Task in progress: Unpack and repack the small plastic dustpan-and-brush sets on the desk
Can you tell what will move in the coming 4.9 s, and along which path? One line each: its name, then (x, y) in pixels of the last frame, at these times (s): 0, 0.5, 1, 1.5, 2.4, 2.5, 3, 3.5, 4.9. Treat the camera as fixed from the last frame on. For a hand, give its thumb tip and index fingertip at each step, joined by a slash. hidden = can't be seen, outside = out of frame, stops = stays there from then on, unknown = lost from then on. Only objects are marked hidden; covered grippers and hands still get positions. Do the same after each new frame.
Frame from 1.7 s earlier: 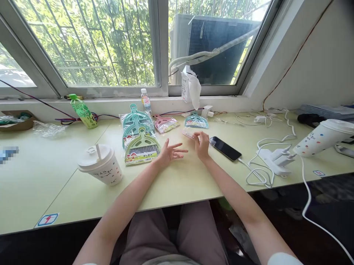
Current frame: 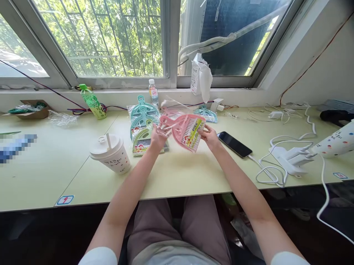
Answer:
pink dustpan: (187, 130) (197, 124) (195, 126) (194, 127) (192, 130) (193, 130) (191, 130) (190, 136) (188, 144)
pink hand brush: (186, 130) (196, 124) (194, 126) (194, 127) (192, 129) (192, 129) (190, 129) (188, 136) (193, 142)
clear plastic bag: (172, 120) (163, 126) (160, 120) (146, 114) (146, 115) (145, 114) (142, 124) stops
yellow-green paper label card: (194, 134) (203, 129) (201, 131) (200, 131) (199, 133) (199, 133) (196, 132) (212, 128) (238, 138)
left hand: (154, 123)/(163, 119) (157, 122)/(162, 123) (156, 123)/(162, 123) (140, 121)/(140, 116) (148, 122)/(152, 118) (148, 120)/(155, 117) (182, 135)/(182, 144) (181, 139)/(181, 136) (185, 135)/(188, 131)
right hand: (197, 130)/(200, 125) (207, 128)/(211, 125) (204, 129)/(209, 126) (204, 129)/(209, 126) (203, 130)/(206, 127) (203, 129)/(206, 127) (201, 129)/(204, 128) (213, 128)/(211, 129) (192, 133)/(195, 133)

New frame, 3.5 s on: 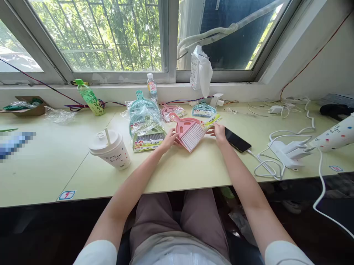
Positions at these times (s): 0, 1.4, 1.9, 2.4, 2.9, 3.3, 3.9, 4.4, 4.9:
pink dustpan: (189, 131) (188, 139) (187, 139) (186, 140) (185, 130) (186, 142) (185, 144) (195, 148) (195, 149)
pink hand brush: (188, 131) (192, 137) (194, 134) (192, 134) (217, 121) (205, 139) (204, 140) (195, 147) (196, 148)
yellow-green paper label card: (211, 123) (237, 133) stops
left hand: (180, 134)/(180, 131) (184, 130)/(188, 127) (184, 132)/(186, 124) (186, 131)/(186, 126) (168, 129)/(171, 125) (174, 133)/(174, 139) (174, 135)/(174, 138) (185, 140)/(188, 136) (179, 139)/(182, 138)
right hand: (212, 123)/(211, 124) (192, 129)/(194, 129) (193, 127)/(195, 128) (191, 127)/(194, 128) (216, 114)/(214, 117) (202, 133)/(204, 134) (201, 132)/(203, 132) (189, 139)/(189, 136) (186, 141)/(185, 138)

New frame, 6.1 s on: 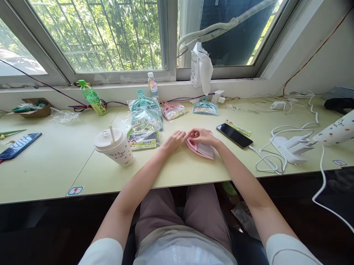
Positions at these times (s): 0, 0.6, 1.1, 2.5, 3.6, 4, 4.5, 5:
pink dustpan: (199, 147) (200, 147) (200, 148) (193, 143) (198, 154) (198, 153) (196, 143) (196, 143)
pink hand brush: (201, 146) (201, 145) (201, 146) (195, 141) (195, 151) (195, 150) (195, 141) (195, 141)
left hand: (182, 138)/(188, 135) (182, 138)/(187, 135) (182, 139)/(186, 136) (180, 129)/(179, 118) (191, 140)/(192, 134) stops
right hand: (191, 139)/(189, 136) (190, 139)/(187, 136) (189, 139)/(187, 136) (188, 134)/(190, 131) (188, 140)/(186, 133) (188, 140)/(186, 132) (209, 121)/(206, 120) (227, 127)/(226, 125)

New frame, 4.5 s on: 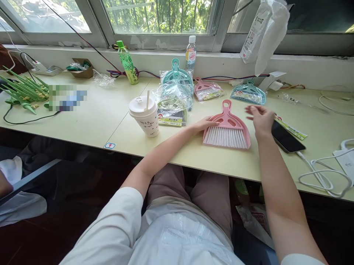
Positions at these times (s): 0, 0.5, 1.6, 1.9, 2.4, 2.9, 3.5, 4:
pink dustpan: (227, 130) (227, 130) (218, 112) (217, 111) (221, 111) stops
pink hand brush: (226, 128) (226, 128) (216, 111) (216, 110) (218, 108) (218, 108) (218, 109) (219, 111)
yellow-green paper label card: (292, 129) (294, 130) (222, 118) (222, 117) (226, 117) (226, 117) (225, 117) (243, 118)
left hand: (222, 124)/(225, 121) (221, 125)/(225, 121) (216, 116)/(214, 108) (213, 117)/(211, 106) (214, 117)/(214, 108) (214, 113)/(212, 108) (217, 116)/(214, 108) (215, 116)/(209, 108)
right hand: (252, 108)/(248, 106) (271, 120)/(270, 118) (227, 118)/(216, 114) (228, 114)/(231, 101) (228, 117)/(239, 109) (228, 115)/(234, 110) (235, 112)/(231, 111) (252, 112)/(248, 114)

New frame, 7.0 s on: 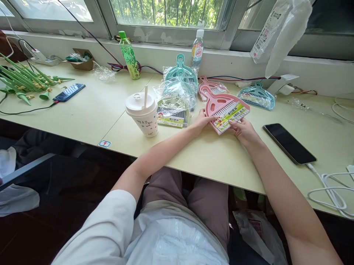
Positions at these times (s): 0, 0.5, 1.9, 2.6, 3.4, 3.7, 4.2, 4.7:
pink dustpan: (225, 111) (234, 109) (236, 110) (230, 108) (226, 113) (226, 114) (227, 112) (234, 105)
pink hand brush: (223, 109) (232, 108) (234, 109) (228, 107) (223, 112) (223, 112) (224, 110) (232, 103)
clear plastic bag: (176, 93) (171, 88) (201, 91) (192, 91) (196, 87) (203, 88) (211, 89) (222, 83)
yellow-green paper label card: (231, 118) (241, 115) (244, 115) (240, 114) (236, 117) (236, 118) (237, 116) (242, 112)
left hand: (220, 116)/(214, 108) (203, 103)/(207, 100) (198, 112)/(204, 109) (194, 105)/(198, 105) (191, 97)/(193, 94) (192, 96)/(194, 91) (204, 105)/(215, 101) (213, 105)/(220, 94)
right hand: (228, 122)/(232, 115) (237, 121)/(243, 115) (241, 120)/(248, 115) (237, 119)/(242, 113) (236, 121)/(237, 113) (236, 122)/(236, 114) (234, 121)/(239, 115) (238, 118)/(242, 111)

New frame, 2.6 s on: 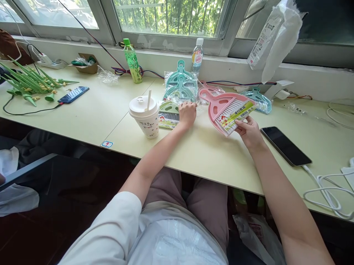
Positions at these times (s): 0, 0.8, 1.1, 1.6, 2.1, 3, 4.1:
pink hand brush: (226, 110) (222, 115) (222, 115) (223, 113) (230, 107) (225, 103) (223, 107)
clear plastic bag: (192, 94) (196, 91) (203, 92) (210, 93) (220, 87) (225, 102) (225, 109)
left hand: (194, 107)/(198, 108) (191, 100)/(193, 97) (192, 99)/(194, 95) (204, 108)/(214, 104) (212, 108)/(218, 98) (221, 114)/(222, 115) (220, 118)/(220, 114)

